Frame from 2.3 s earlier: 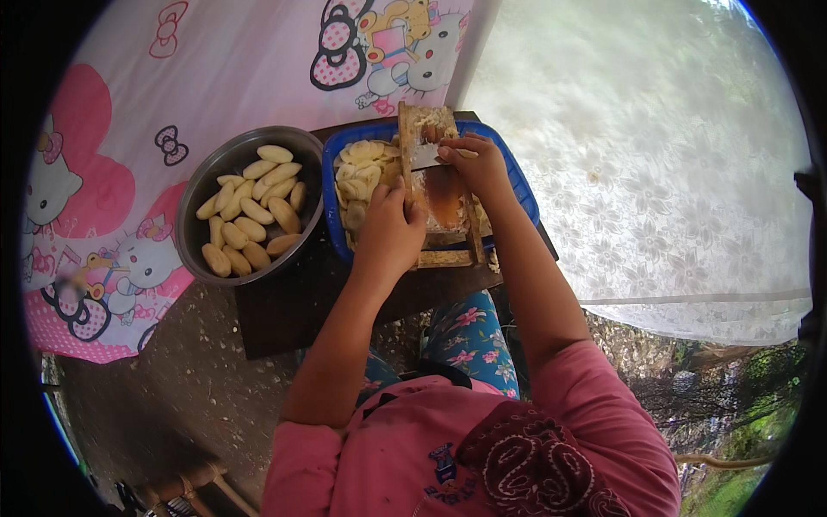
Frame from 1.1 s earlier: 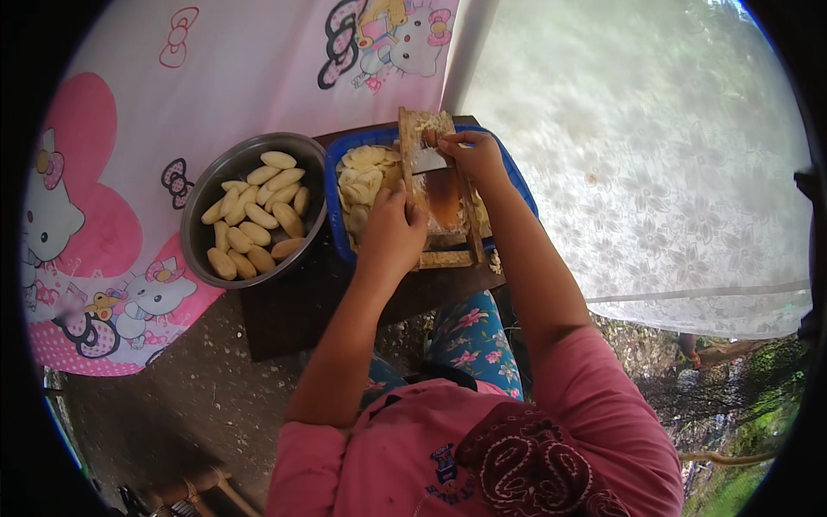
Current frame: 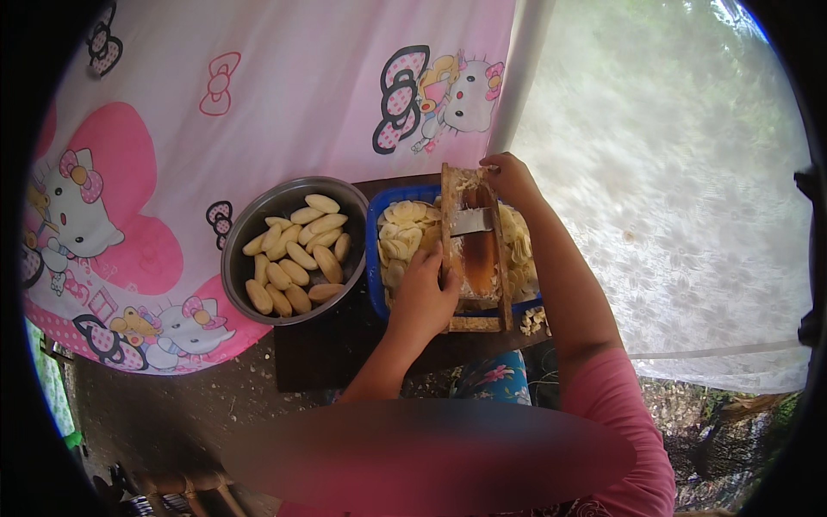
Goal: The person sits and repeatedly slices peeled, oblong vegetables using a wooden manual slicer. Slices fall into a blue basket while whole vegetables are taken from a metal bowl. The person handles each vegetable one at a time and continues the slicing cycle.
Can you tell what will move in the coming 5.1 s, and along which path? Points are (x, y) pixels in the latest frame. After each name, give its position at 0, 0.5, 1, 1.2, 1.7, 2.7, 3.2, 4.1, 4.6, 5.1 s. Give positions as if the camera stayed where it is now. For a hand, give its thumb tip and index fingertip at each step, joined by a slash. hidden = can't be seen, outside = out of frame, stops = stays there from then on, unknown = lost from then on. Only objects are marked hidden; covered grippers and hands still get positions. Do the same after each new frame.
peeled banana: (301, 256) (301, 256) (301, 256) (301, 256) (301, 256) (418, 222) (492, 226) (494, 191) stops
left hand: (451, 273)/(437, 245) (448, 272)/(434, 242) (446, 267)/(431, 239) (400, 259)/(389, 223) (282, 243)/(290, 228) (403, 222)/(405, 213) (346, 309)/(347, 290) (456, 273)/(436, 240) (455, 266)/(436, 233) (457, 265)/(438, 234)
right hand: (487, 173)/(482, 165) (468, 173)/(463, 166) (569, 210)/(566, 214) (560, 274)/(557, 269) (571, 279)/(570, 268) (408, 242)/(422, 192) (485, 236)/(500, 191) (488, 207)/(496, 168) stops

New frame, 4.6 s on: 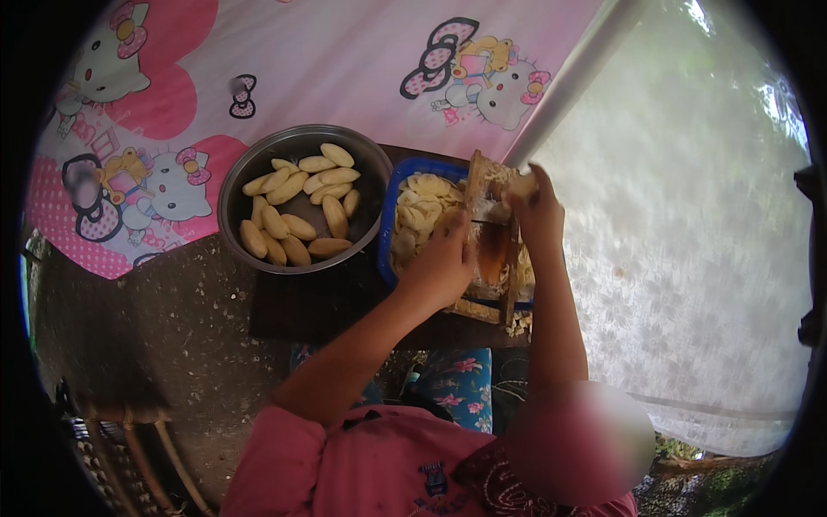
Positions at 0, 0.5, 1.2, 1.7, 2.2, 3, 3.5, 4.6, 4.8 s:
wooden slicer with metal blade: (490, 239) (491, 238) (484, 232) (487, 235) (486, 243) (488, 254) (486, 257) (540, 271) (544, 273)
peeled banana: (519, 189) (521, 186) (510, 249) (514, 246) (513, 243) (514, 218) (508, 236) (576, 207) (565, 233)
left hand: (468, 248)/(458, 212) (471, 249)/(459, 213) (471, 249)/(457, 215) (474, 249)/(460, 217) (469, 255)/(460, 220) (468, 263)/(460, 227) (466, 263)/(457, 226) (511, 276)/(508, 239) (517, 275)/(512, 243)
right hand: (511, 204)/(531, 170) (511, 199)/(530, 168) (500, 250)/(521, 211) (502, 249)/(526, 210) (501, 241)/(525, 205) (499, 230)/(522, 194) (495, 246)/(520, 208) (574, 205)/(576, 190) (566, 241)/(576, 218)

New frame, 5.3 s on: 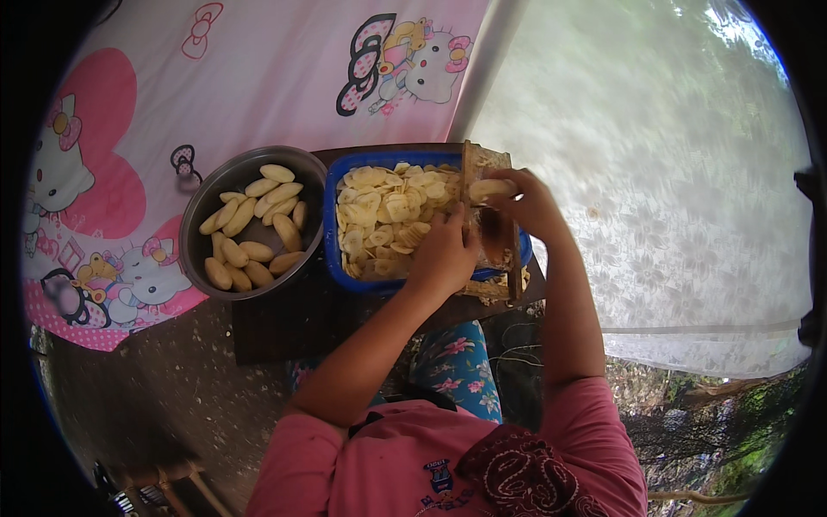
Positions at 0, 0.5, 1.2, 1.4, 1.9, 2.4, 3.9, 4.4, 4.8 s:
peeled banana: (491, 190) (501, 194) (505, 202) (506, 210) (504, 190) (499, 189) (504, 205) (505, 203) (500, 172)
right hand: (493, 202)/(494, 177) (501, 198)/(505, 167) (502, 214)/(512, 175) (502, 230)/(512, 185) (502, 204)/(510, 166) (499, 207)/(503, 167) (500, 219)/(506, 179) (501, 221)/(507, 179) (495, 188)/(504, 154)

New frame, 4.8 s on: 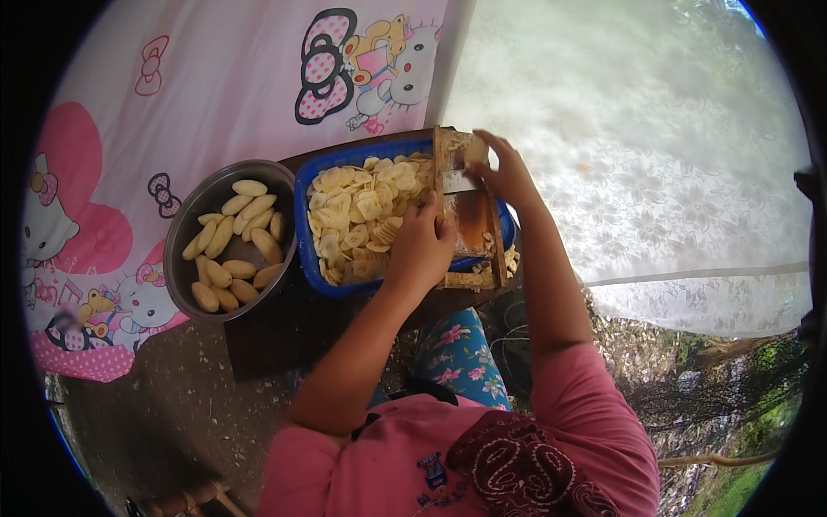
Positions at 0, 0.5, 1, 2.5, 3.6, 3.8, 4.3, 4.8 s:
peeled banana: (476, 153) (474, 151) (475, 150) (474, 154) (477, 172) (482, 219) stops
right hand: (472, 171)/(478, 134) (472, 172)/(475, 137) (473, 168)/(477, 133) (467, 170)/(471, 139) (472, 187)/(473, 155) (476, 226)/(475, 192) (477, 222)/(476, 190) (476, 219)/(475, 191)

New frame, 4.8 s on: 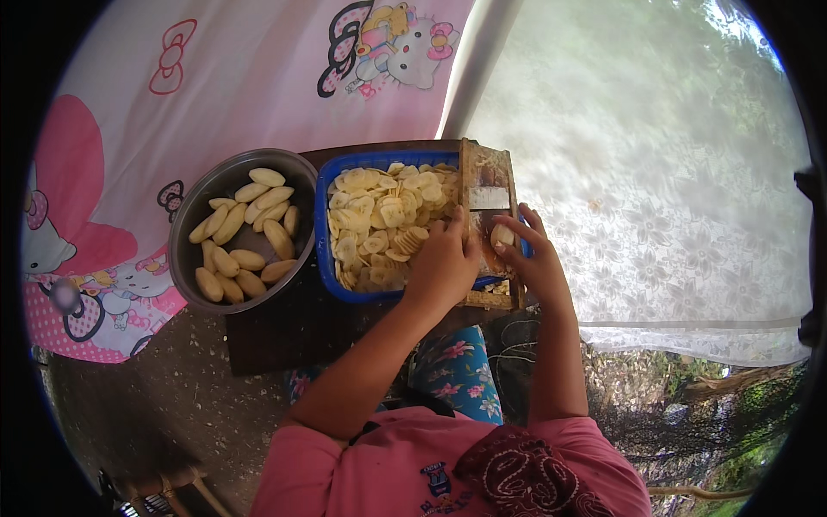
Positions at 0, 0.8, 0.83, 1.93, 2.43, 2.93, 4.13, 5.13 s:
wooden slicer with metal blade: (488, 224) (489, 228) (490, 227) (490, 224) (470, 209) (373, 196) (395, 219) (395, 219)
peeled banana: (501, 235) (500, 186) (500, 194) (501, 223) (483, 157) (483, 157) (409, 197) (411, 191)
left hand: (471, 241)/(455, 211) (470, 244)/(455, 211) (470, 245)/(455, 212) (471, 242)/(454, 209) (439, 218)/(428, 186) (338, 201)/(332, 170) (372, 240)/(355, 205) (373, 239)/(354, 208)
right hand: (495, 237)/(498, 210) (494, 192)/(496, 172) (494, 201)/(496, 180) (494, 225)/(494, 202) (512, 161)/(501, 150) (488, 194)/(479, 182) (404, 208)/(410, 182) (402, 200)/(410, 181)

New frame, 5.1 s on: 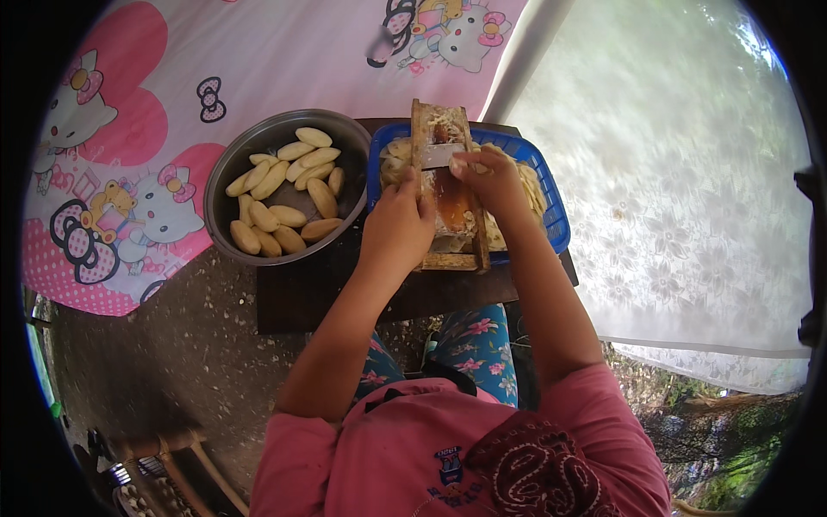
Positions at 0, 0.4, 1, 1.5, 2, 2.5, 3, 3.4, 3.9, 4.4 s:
peeled banana: (457, 165) (453, 151) (453, 159) (452, 170) (448, 152) (454, 168) (450, 152) (447, 149) hidden hidden
peeled banana: (322, 198) (322, 198) (322, 198) (322, 198) (322, 198) (322, 198) (322, 198) (316, 185) (309, 171) (355, 149)
left hand: (423, 202)/(406, 172) (423, 201)/(408, 170) (421, 201)/(406, 172) (422, 199)/(407, 171) (419, 200)/(406, 170) (422, 199)/(406, 170) (423, 199)/(407, 171) (369, 152)/(353, 135) (335, 182)/(304, 166) (342, 133)/(367, 131)
right hand: (450, 171)/(458, 156) (450, 155)/(454, 146) (449, 162)/(456, 150) (448, 172)/(453, 163) (448, 154)/(453, 150) (453, 170)/(460, 164) (447, 152)/(455, 147) (446, 161)/(449, 153) (441, 158)/(440, 160) (576, 172)/(572, 174)

